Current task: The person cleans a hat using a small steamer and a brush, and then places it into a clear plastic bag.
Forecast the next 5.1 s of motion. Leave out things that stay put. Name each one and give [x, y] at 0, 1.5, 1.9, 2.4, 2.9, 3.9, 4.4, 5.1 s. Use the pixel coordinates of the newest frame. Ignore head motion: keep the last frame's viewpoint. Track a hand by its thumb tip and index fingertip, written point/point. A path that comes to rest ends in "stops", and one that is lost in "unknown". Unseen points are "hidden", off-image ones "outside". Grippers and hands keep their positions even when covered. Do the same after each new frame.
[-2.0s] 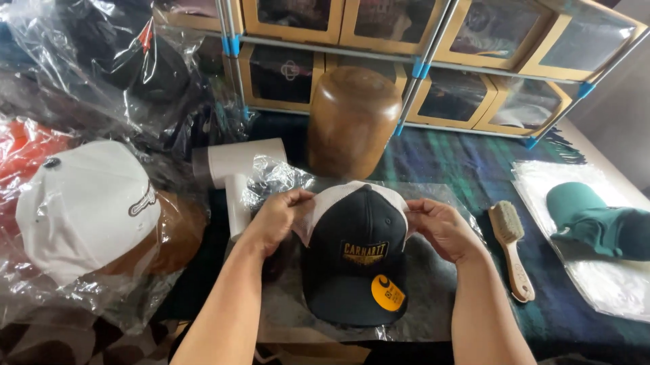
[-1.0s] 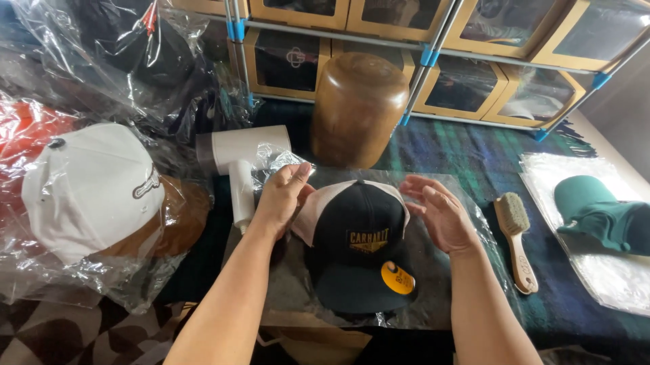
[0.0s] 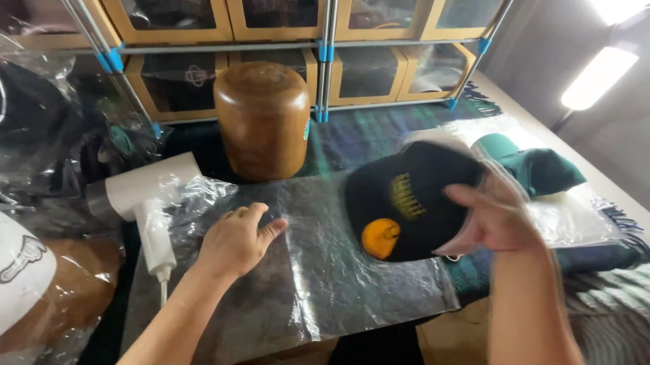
black and white Carhartt cap: [421, 203] [478, 216] [430, 244] [389, 256] [374, 261] [323, 241] [343, 257] [322, 263]
clear plastic bag: [295, 259] [327, 250] [314, 250] [301, 253] [267, 266] [281, 235] [269, 259] [300, 255]
left hand: [281, 226]/[261, 215] [368, 219]/[386, 225] [386, 210]/[390, 210] [377, 220]/[386, 216] [253, 250]/[222, 222] [361, 288]/[333, 250] [261, 292]/[211, 259] [435, 296]/[444, 265]
right hand: [446, 195]/[433, 179] [504, 202]/[498, 172] [449, 208]/[443, 175] [402, 236]/[387, 219] [404, 241]/[390, 234] [377, 261]/[356, 262] [375, 243]/[355, 258] [333, 264]/[327, 275]

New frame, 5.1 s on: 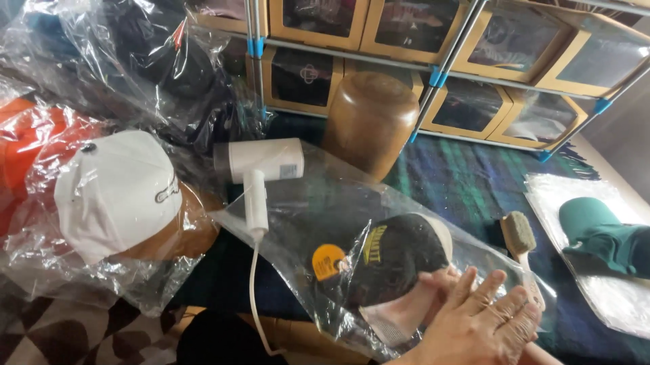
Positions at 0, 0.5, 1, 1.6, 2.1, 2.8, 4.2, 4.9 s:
black and white Carhartt cap: [384, 269] [339, 237] [333, 242] [331, 243] [337, 260] [339, 263] [360, 253] [360, 253]
clear plastic bag: [371, 253] [384, 257] [380, 266] [378, 268] [400, 269] [396, 269] [406, 252] [421, 253]
left hand: [520, 337]/[536, 309] [521, 360]/[544, 327] [516, 350]/[539, 324] [274, 299]/[291, 278] [303, 316]/[299, 310] [301, 171]/[315, 171] [310, 234]/[306, 207] [498, 185]/[461, 191]
right hand: [396, 273]/[386, 281] [355, 242]/[328, 265] [356, 257]/[330, 278] [391, 237]/[383, 227] [414, 221]/[403, 214] [420, 210]/[409, 199] [553, 290]/[565, 282] [564, 276]/[564, 259]

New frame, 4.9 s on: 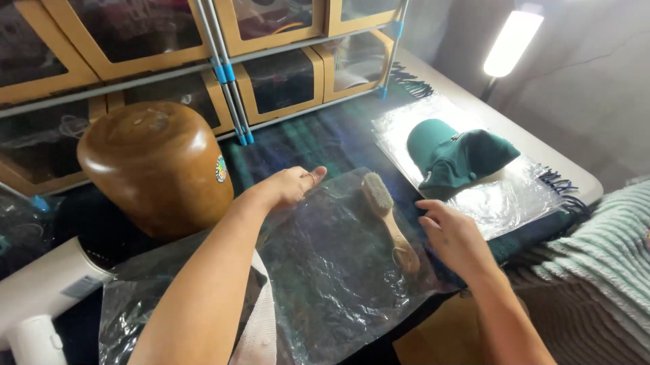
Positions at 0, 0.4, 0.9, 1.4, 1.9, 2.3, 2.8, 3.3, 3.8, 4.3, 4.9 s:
clear plastic bag: [300, 274] [285, 258] [284, 261] [298, 263] [303, 258] [305, 252] [302, 249] stops
wooden-handled brush: [390, 220] [390, 193] [389, 162] stops
left hand: [327, 173]/[309, 186] [276, 189]/[275, 197] [287, 189]/[284, 199] [294, 186]/[293, 193] [310, 179]/[309, 172] [340, 172]/[341, 155] [345, 177]/[349, 149] [344, 178]/[352, 144] [339, 177]/[348, 151] [338, 172]/[339, 161] [330, 166]/[332, 160]
right hand: [422, 224]/[417, 205] [387, 194]/[387, 168] [376, 205]/[371, 177] [369, 176]/[367, 164] [361, 177]/[355, 165] [369, 166]/[357, 156] [362, 173]/[355, 164] [364, 162]/[359, 158] [367, 173]/[367, 149] [374, 156]/[376, 144] [463, 287]/[453, 281]

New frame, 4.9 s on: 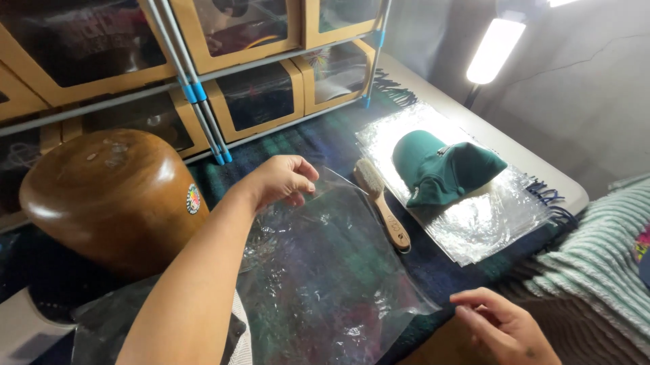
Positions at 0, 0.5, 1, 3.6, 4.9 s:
black and white Carhartt cap: [236, 333] [236, 333] [236, 333] outside outside
clear plastic bag: [284, 284] [306, 277] [311, 278] [27, 346] outside
left hand: [313, 189]/[315, 182] [339, 168]/[339, 167] [342, 157]/[346, 156] unknown
right hand: [458, 313]/[447, 305] [458, 306]/[463, 283] [457, 308]/[443, 289] [292, 319]/[254, 320] outside

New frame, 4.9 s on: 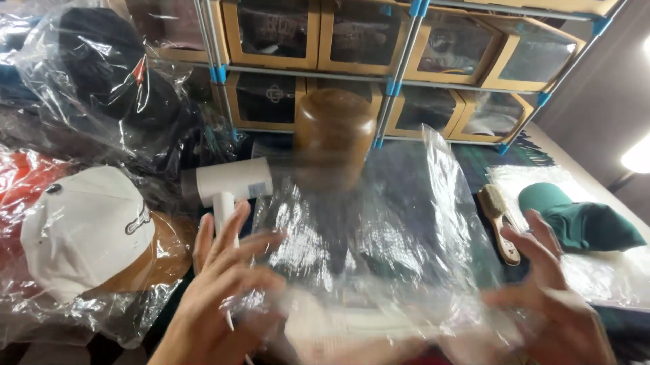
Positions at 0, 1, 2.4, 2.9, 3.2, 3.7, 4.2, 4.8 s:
black and white Carhartt cap: [361, 335] [349, 259] stops
clear plastic bag: [366, 253] [360, 260] [331, 261] [330, 264] [328, 265] [329, 259] [346, 255] [361, 257]
left hand: [273, 307]/[283, 285] [326, 242]/[299, 209] [291, 282]/[281, 286] [262, 298]/[274, 280] [265, 294]/[276, 285] [274, 270]/[272, 271] [402, 195]/[417, 208] [392, 189]/[404, 203]
right hand: [499, 330]/[485, 301] [416, 237]/[424, 210] [265, 192]/[284, 196] [268, 192]/[281, 196] [267, 202]/[270, 202] [309, 183]/[314, 179] [411, 274]/[412, 262] [425, 286]/[424, 284]

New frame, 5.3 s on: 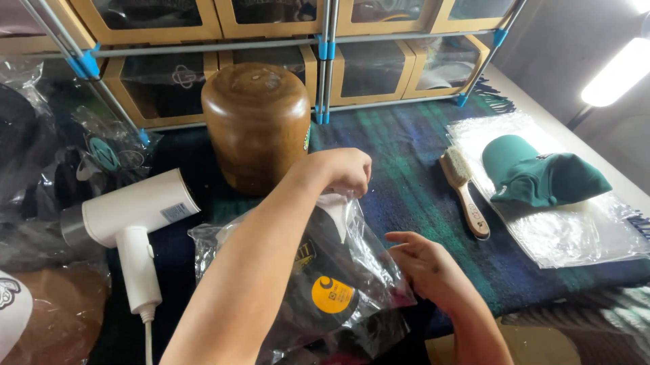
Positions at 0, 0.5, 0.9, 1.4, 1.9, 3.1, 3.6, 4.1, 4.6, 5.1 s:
black and white Carhartt cap: [317, 269] [320, 269] [325, 274] [320, 272] [324, 273] [313, 269] [324, 241] [168, 197] outside outside
clear plastic bag: [310, 274] [310, 273] [313, 279] [309, 277] [309, 276] [294, 303] [304, 276] outside hidden hidden
left hand: [357, 194]/[361, 188] [360, 196]/[350, 192] [347, 193]/[352, 199] [341, 192]/[348, 197] [360, 198]/[362, 201] [284, 319]/[213, 287] [290, 309]/[215, 281] outside unknown
right hand: [391, 252]/[384, 243] [382, 276]/[377, 251] [399, 275]/[393, 257] [410, 266]/[404, 251] [396, 269]/[395, 251] [316, 317]/[348, 252] [334, 280]/[365, 224] [96, 364]/[86, 229] unknown

